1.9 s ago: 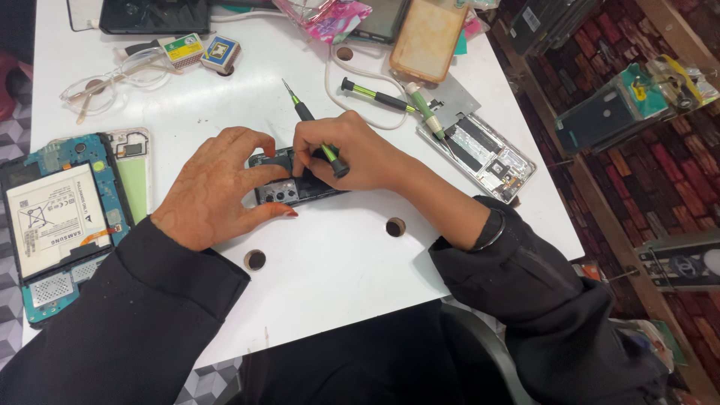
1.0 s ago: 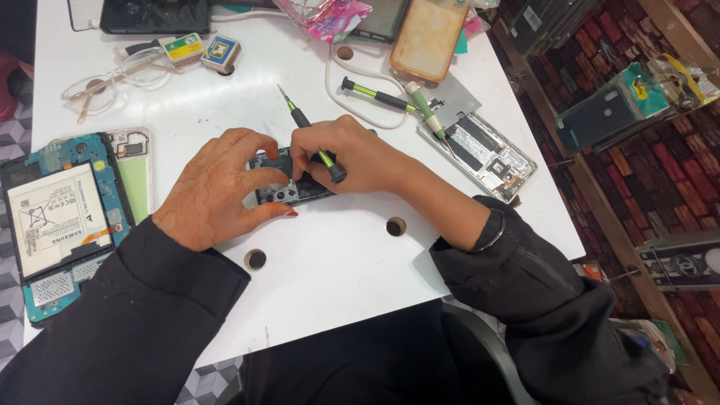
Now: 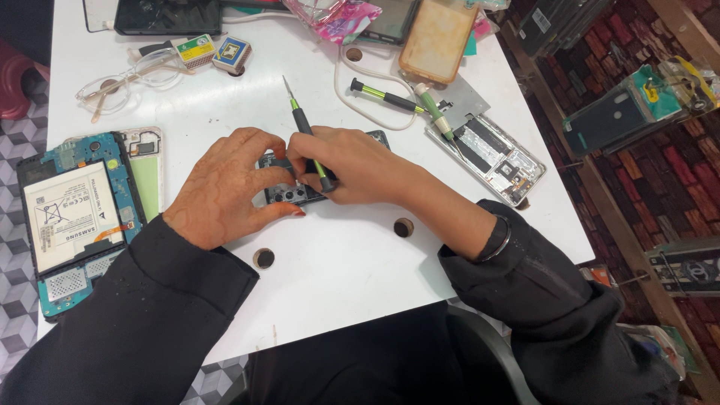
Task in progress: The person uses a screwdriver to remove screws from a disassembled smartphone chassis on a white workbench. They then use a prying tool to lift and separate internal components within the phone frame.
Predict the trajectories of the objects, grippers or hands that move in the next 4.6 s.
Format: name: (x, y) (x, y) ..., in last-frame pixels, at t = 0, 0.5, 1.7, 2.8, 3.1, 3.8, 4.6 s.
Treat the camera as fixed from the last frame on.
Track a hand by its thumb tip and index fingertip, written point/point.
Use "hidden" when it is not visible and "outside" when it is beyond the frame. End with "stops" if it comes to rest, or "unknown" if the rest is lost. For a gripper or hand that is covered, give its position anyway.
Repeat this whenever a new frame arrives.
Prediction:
green and black screwdriver: (306, 133) (314, 131) (332, 114) (343, 110) (342, 109) (347, 104) (315, 126)
left hand: (297, 220)/(288, 187) (297, 219)/(289, 187) (300, 213)/(289, 152) (300, 213)/(290, 154) (302, 211)/(287, 136) (306, 210)/(292, 130) (302, 211)/(290, 139)
right hand: (313, 183)/(305, 165) (313, 178)/(307, 164) (335, 105)/(341, 85) (329, 123)/(369, 77) (327, 123)/(372, 73) (329, 125)/(378, 66) (314, 163)/(325, 67)

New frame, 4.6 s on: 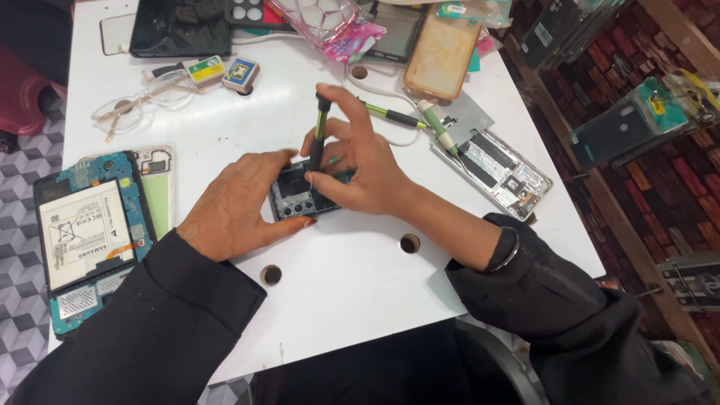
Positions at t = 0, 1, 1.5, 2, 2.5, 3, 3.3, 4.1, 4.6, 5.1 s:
green and black screwdriver: (318, 141) (304, 155) (299, 157) (305, 169) (298, 174) (307, 163) (308, 159) (288, 173) stops
left hand: (306, 223)/(294, 153) (186, 134)/(234, 89) (302, 217)/(298, 170) (306, 225)/(300, 197) (306, 225)/(302, 194) (305, 224)/(301, 199) (259, 166)/(252, 150) (195, 166)/(218, 135) (203, 160)/(217, 147) (211, 157)/(216, 151)
right hand: (317, 177)/(327, 85) (308, 173)/(301, 124) (302, 176)/(295, 132) (306, 185)/(304, 150) (293, 186)/(282, 152) (299, 181)/(305, 130) (305, 174)/(309, 128) (297, 186)/(275, 150) (292, 199)/(267, 162) (294, 197)/(271, 155)

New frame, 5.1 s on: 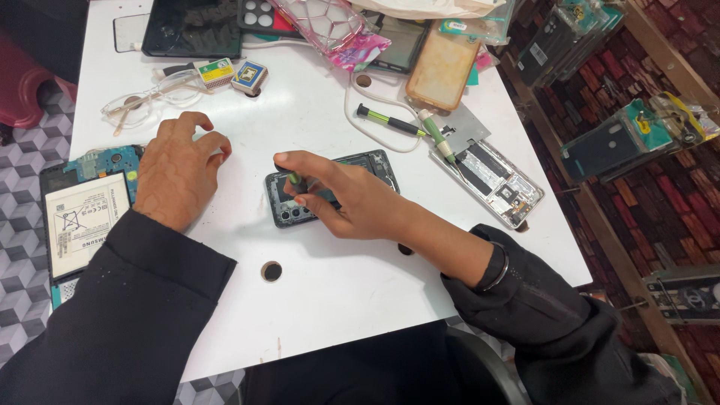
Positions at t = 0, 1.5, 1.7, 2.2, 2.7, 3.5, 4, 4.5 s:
green and black screwdriver: (296, 180) (298, 178) (297, 170) (302, 150) (306, 151) (302, 167) (302, 171) (302, 176)
black smartphone chassis: (332, 189) (332, 189) (332, 189) (332, 189) (341, 189) (349, 187) stops
left hand: (220, 157)/(226, 151) (290, 184)/(296, 177) (279, 181)/(288, 174) (268, 168)/(283, 163) (287, 216)/(273, 175) (289, 218)/(271, 176) (287, 218)/(277, 173) (286, 217)/(278, 173)
right hand: (302, 199)/(284, 158) (302, 182)/(285, 168) (299, 175)/(290, 161) (292, 162)/(290, 150) (291, 163)/(290, 154) (297, 181)/(294, 165) (292, 186)/(300, 151) (294, 188)/(300, 151)

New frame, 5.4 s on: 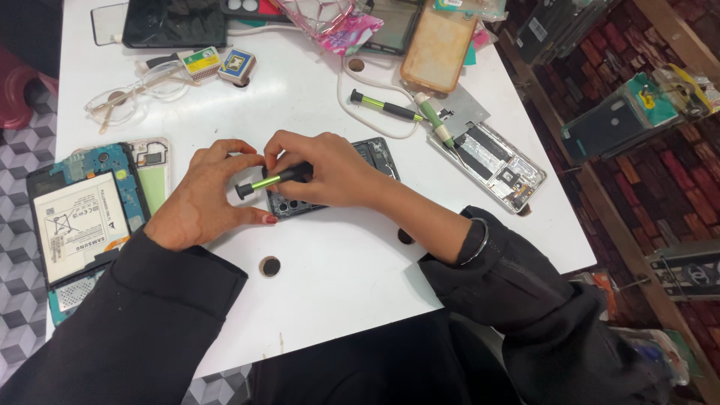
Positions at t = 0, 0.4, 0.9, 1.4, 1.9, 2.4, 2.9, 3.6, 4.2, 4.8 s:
green and black screwdriver: (287, 175) (286, 174) (283, 174) (284, 173) (282, 179) (282, 171) (286, 156) (285, 153) (285, 159) (285, 159)
right hand: (278, 192)/(276, 166) (286, 186)/(270, 160) (283, 187)/(264, 161) (285, 184)/(267, 156) (277, 194)/(256, 166) (282, 181)/(261, 151) (282, 170)/(271, 140) (285, 166)/(273, 138) (285, 171)/(268, 140) (288, 172)/(267, 140)

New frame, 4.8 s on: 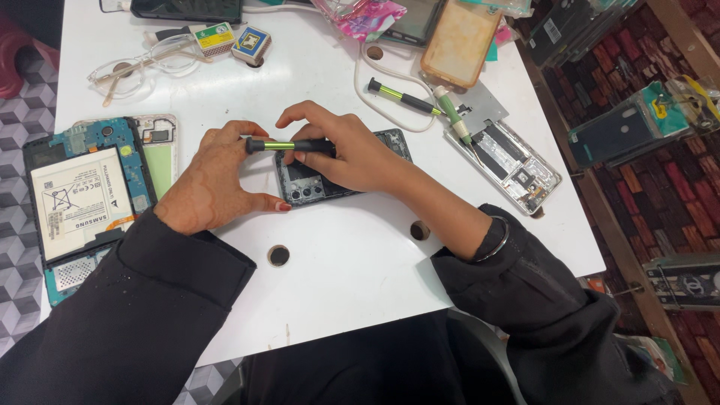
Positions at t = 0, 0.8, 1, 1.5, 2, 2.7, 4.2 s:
green and black screwdriver: (299, 145) (299, 154) (298, 152) (297, 158) (298, 153) (297, 156) (310, 127)
left hand: (287, 214)/(264, 154) (285, 215)/(281, 152) (286, 215)/(282, 152) (285, 214)/(281, 151) (285, 215)/(281, 153) (285, 215)/(281, 152) (277, 148)/(277, 136)
right hand: (301, 158)/(282, 123) (304, 167)/(276, 128) (299, 165)/(276, 127) (305, 173)/(274, 132) (298, 164)/(276, 125) (298, 169)/(275, 128) (289, 141)/(297, 106)

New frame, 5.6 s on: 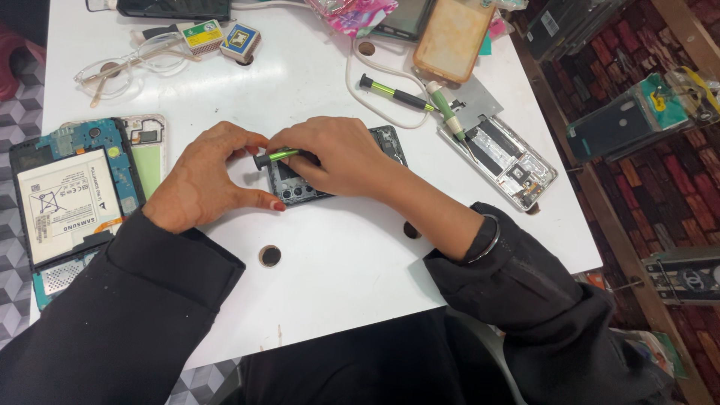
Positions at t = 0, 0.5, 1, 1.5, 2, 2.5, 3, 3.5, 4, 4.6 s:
green and black screwdriver: (297, 152) (301, 149) (299, 154) (282, 150) (287, 154) (287, 155) (288, 154) (300, 121) (310, 109) (305, 115)
right hand: (292, 159)/(273, 149) (298, 159)/(283, 151) (285, 167)/(277, 156) (278, 157)/(274, 145) (278, 167)/(274, 159) (277, 165)/(274, 158) (279, 165)/(274, 158) (282, 129)/(281, 116) (293, 119)/(340, 42) (287, 126)/(312, 63)

